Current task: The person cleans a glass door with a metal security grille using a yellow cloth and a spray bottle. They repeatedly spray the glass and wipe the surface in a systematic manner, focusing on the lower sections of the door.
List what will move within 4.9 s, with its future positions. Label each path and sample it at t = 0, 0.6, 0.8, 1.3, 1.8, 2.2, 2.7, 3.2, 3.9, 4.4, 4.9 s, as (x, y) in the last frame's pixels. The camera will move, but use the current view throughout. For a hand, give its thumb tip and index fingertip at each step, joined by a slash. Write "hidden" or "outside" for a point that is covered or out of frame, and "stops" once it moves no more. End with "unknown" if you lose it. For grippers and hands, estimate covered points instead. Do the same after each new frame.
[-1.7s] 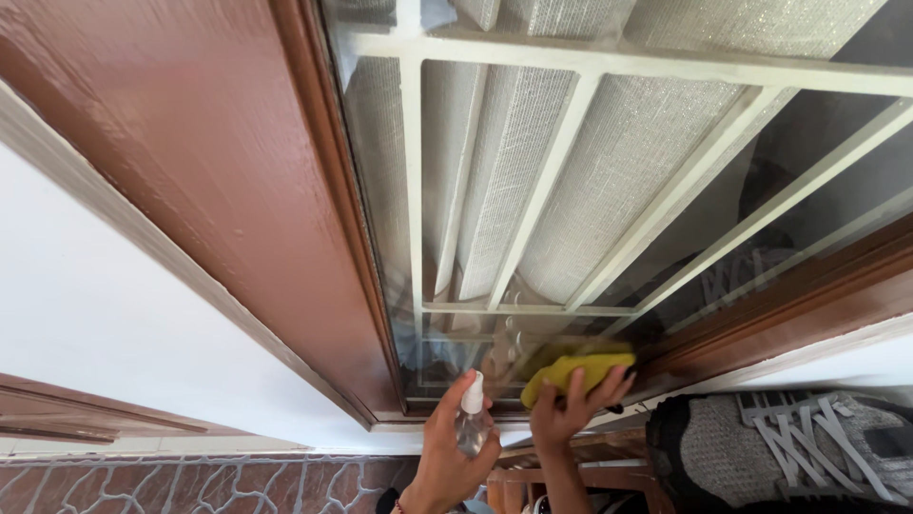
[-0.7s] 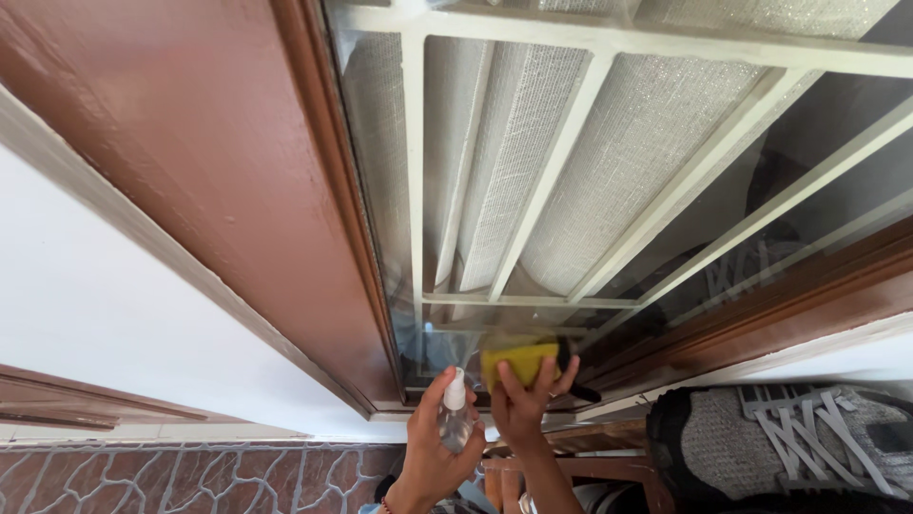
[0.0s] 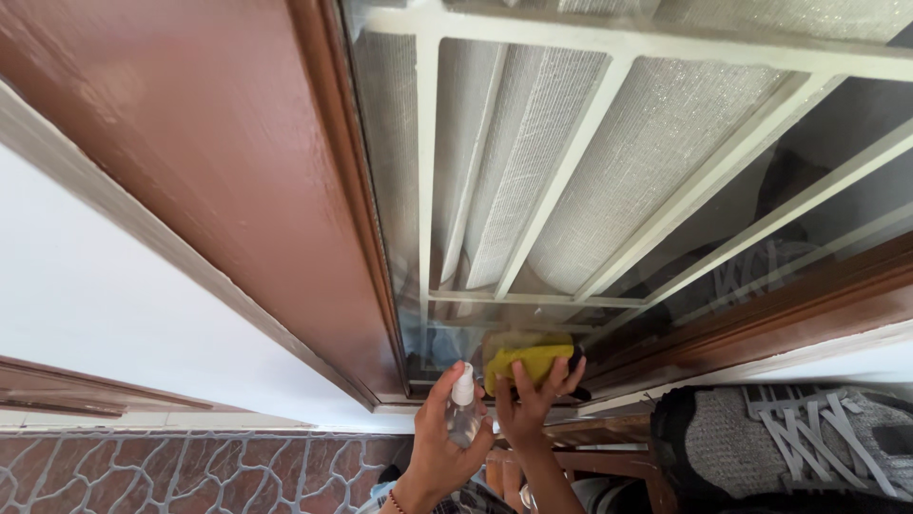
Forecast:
yellow cleaning cloth: (532, 364) (536, 351) (545, 362) (564, 353) (525, 344) (545, 358) (500, 366) (496, 347) (487, 348) (551, 354) (535, 360)
small clear spray bottle: (462, 413) (464, 422) (454, 422) (456, 431) (443, 437) (426, 435) stops
left hand: (487, 420)/(462, 363) (488, 428)/(464, 372) (480, 428)/(453, 373) (479, 437)/(458, 381) (469, 441)/(444, 388) (452, 440)/(421, 384) stops
right hand: (502, 373)/(511, 361) (506, 368)/(508, 353) (525, 371)/(523, 359) (538, 362)/(555, 346) (498, 359)/(498, 348) (521, 363)/(524, 352) (480, 375)/(475, 368) (476, 359)/(470, 353) (462, 363)/(457, 360) (527, 359)/(528, 351) (511, 368)/(515, 360)

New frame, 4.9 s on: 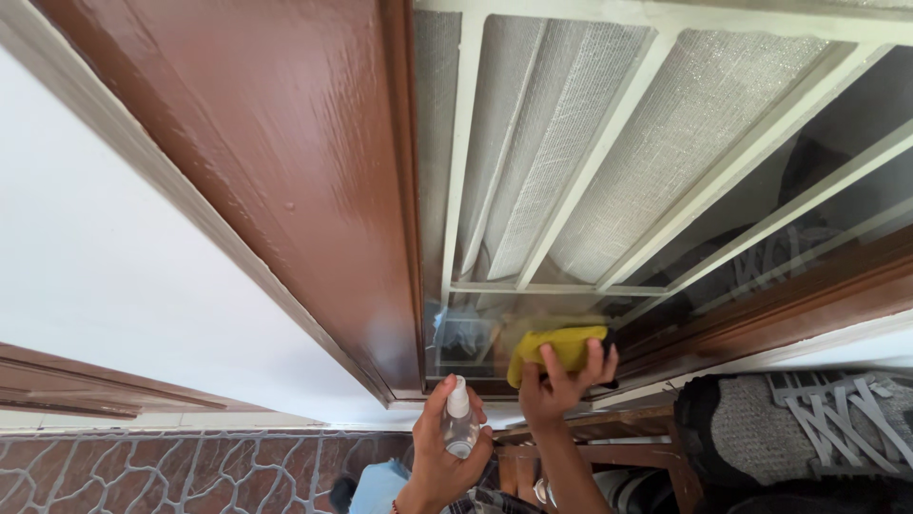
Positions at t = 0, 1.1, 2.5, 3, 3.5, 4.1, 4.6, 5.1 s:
yellow cleaning cloth: (561, 350) (479, 341) (498, 344) (483, 361) (483, 367) (462, 376) (500, 366) (469, 378)
small clear spray bottle: (459, 425) (441, 419) (441, 444) (452, 398) (453, 398) (422, 423) (427, 436) (431, 434)
left hand: (487, 428)/(454, 373) (468, 423)/(432, 374) (470, 446)/(431, 397) (476, 398)/(451, 354) (475, 407)/(466, 355) (445, 425)/(413, 375) (448, 441)/(422, 386) (450, 439)/(428, 385)
right hand: (536, 358)/(541, 350) (456, 360)/(453, 350) (470, 359)/(457, 364) (496, 380)/(489, 376) (479, 391)/(465, 393) (455, 380)/(455, 380) (503, 365)/(485, 371) (454, 382)/(454, 378)

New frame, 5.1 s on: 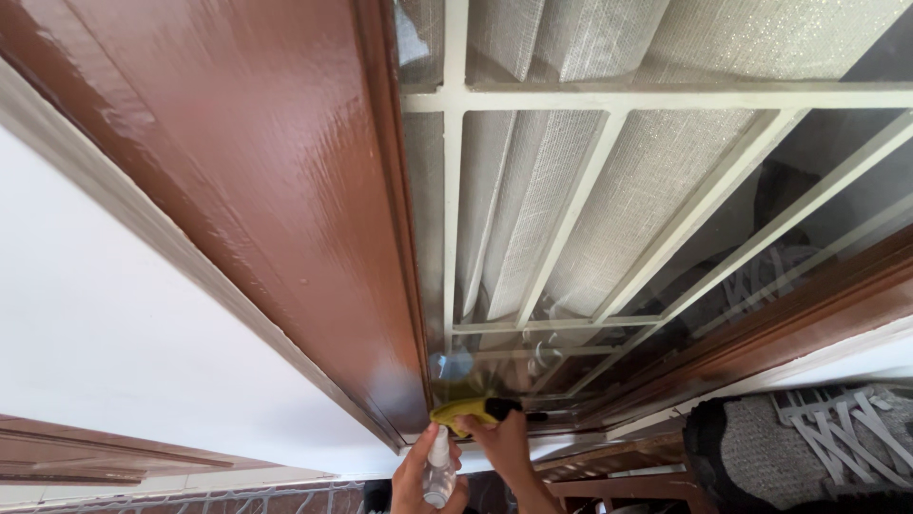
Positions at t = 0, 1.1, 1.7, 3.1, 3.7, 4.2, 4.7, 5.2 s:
yellow cleaning cloth: (475, 413) (559, 384) (585, 388) (574, 391) (556, 394) (587, 393) (552, 394) (601, 384)
small clear spray bottle: (439, 473) (460, 476) (466, 475) (508, 451) (512, 458) (493, 457) (491, 473) (484, 466)
left hand: (460, 477)/(434, 423) (477, 487)/(465, 424) (484, 486)/(473, 424) (524, 462)/(521, 402) (528, 468)/(523, 409) (510, 469)/(504, 409) (502, 489)/(507, 427) (497, 479)/(498, 420)
right hand: (460, 418)/(461, 414) (554, 387)/(545, 392) (577, 388)/(567, 396) (571, 392)/(562, 391) (550, 393)/(543, 397) (585, 389)/(573, 392) (549, 394)/(536, 400) (595, 381)/(582, 384)

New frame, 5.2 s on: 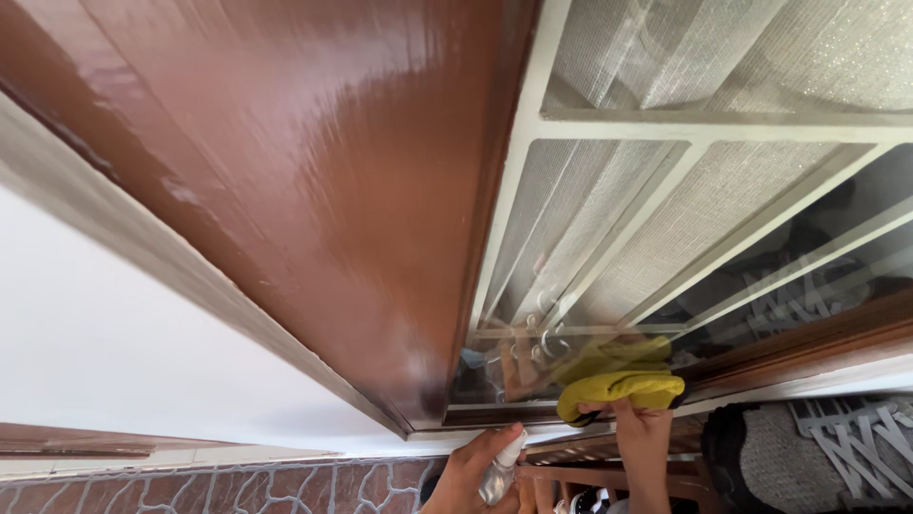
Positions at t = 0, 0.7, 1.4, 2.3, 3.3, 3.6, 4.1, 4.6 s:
yellow cleaning cloth: (621, 391) (597, 395) (562, 395) (518, 393) (507, 398) (559, 396) (529, 402) (541, 394)
small clear spray bottle: (501, 473) (495, 464) (461, 482) outside (461, 505) (464, 498) (462, 482) (471, 484)
left hand: (513, 486)/(517, 427) (507, 476)/(511, 419) (483, 490)/(472, 433) outside/(457, 463) (484, 511)/(471, 453) (485, 505)/(464, 440) (484, 490)/(465, 423) (491, 494)/(484, 430)
right hand: (615, 388)/(601, 390) (590, 390)/(577, 391) (557, 390)/(546, 392) (513, 393)/(508, 393) (502, 399)/(498, 400) (553, 395)/(542, 399) (525, 402)/(519, 405) (535, 394)/(527, 397)

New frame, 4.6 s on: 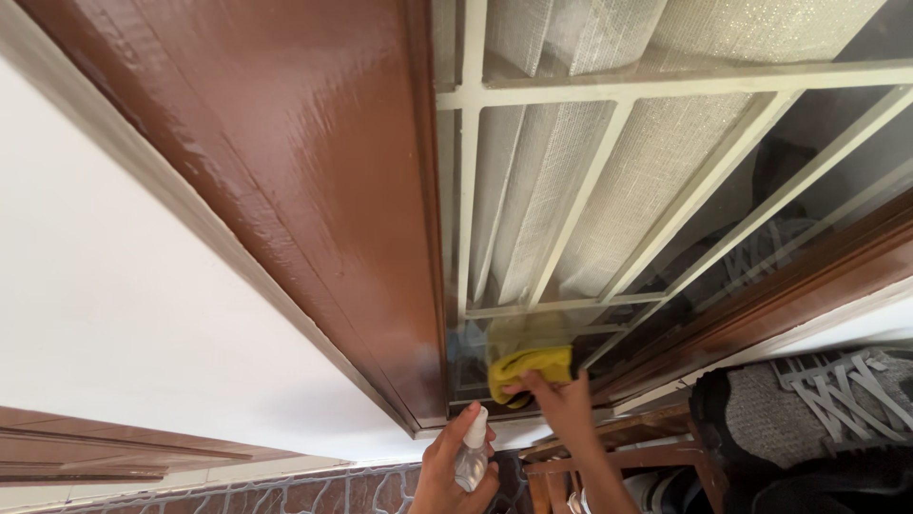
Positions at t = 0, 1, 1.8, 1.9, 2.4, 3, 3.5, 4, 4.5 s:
yellow cleaning cloth: (532, 368) (527, 377) (539, 370) (555, 370) (550, 369) (566, 360) (569, 366) (550, 366) (563, 356)
small clear spray bottle: (471, 455) (468, 456) (470, 452) (469, 451) (476, 445) (478, 447) (472, 454) (468, 459) (479, 478)
left hand: (491, 464)/(479, 403) (487, 463)/(473, 404) (488, 460)/(471, 401) (488, 459)/(472, 401) (495, 452)/(480, 395) (496, 455)/(481, 396) (492, 462)/(477, 403) (491, 465)/(463, 405) (502, 483)/(477, 420)
right hand: (526, 369)/(520, 373) (521, 377)/(517, 378) (534, 372)/(529, 373) (550, 371)/(545, 373) (543, 370)/(535, 370) (560, 360)/(549, 363) (563, 365)/(556, 369) (542, 366)/(537, 368) (554, 357)/(547, 357)

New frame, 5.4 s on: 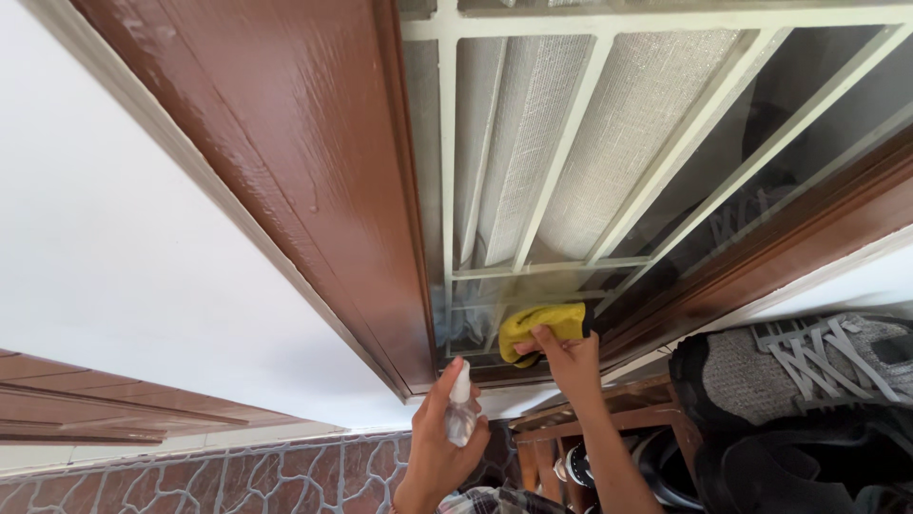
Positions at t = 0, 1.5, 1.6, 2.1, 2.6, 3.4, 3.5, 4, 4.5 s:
yellow cleaning cloth: (544, 327) (490, 315) (468, 331) (524, 313) (531, 327) (518, 320) (492, 323) (526, 320) (515, 340)
small clear spray bottle: (459, 411) (431, 423) (431, 423) (445, 425) (442, 428) (428, 429) (427, 428) (415, 428) (423, 426)
left hand: (479, 419)/(458, 356) (456, 429)/(428, 370) (456, 430)/(427, 372) (468, 429)/(441, 373) (467, 432)/(435, 377) (452, 432)/(420, 379) (452, 433)/(421, 378) (439, 433)/(411, 380) (447, 430)/(421, 377)
right hand: (538, 324)/(531, 328) (485, 317)/(477, 320) (466, 329)/(461, 333) (520, 312)/(507, 318) (529, 324)/(516, 331) (512, 320)/(504, 324) (480, 330)/(479, 328) (518, 321)/(513, 323) (506, 339)/(501, 343)

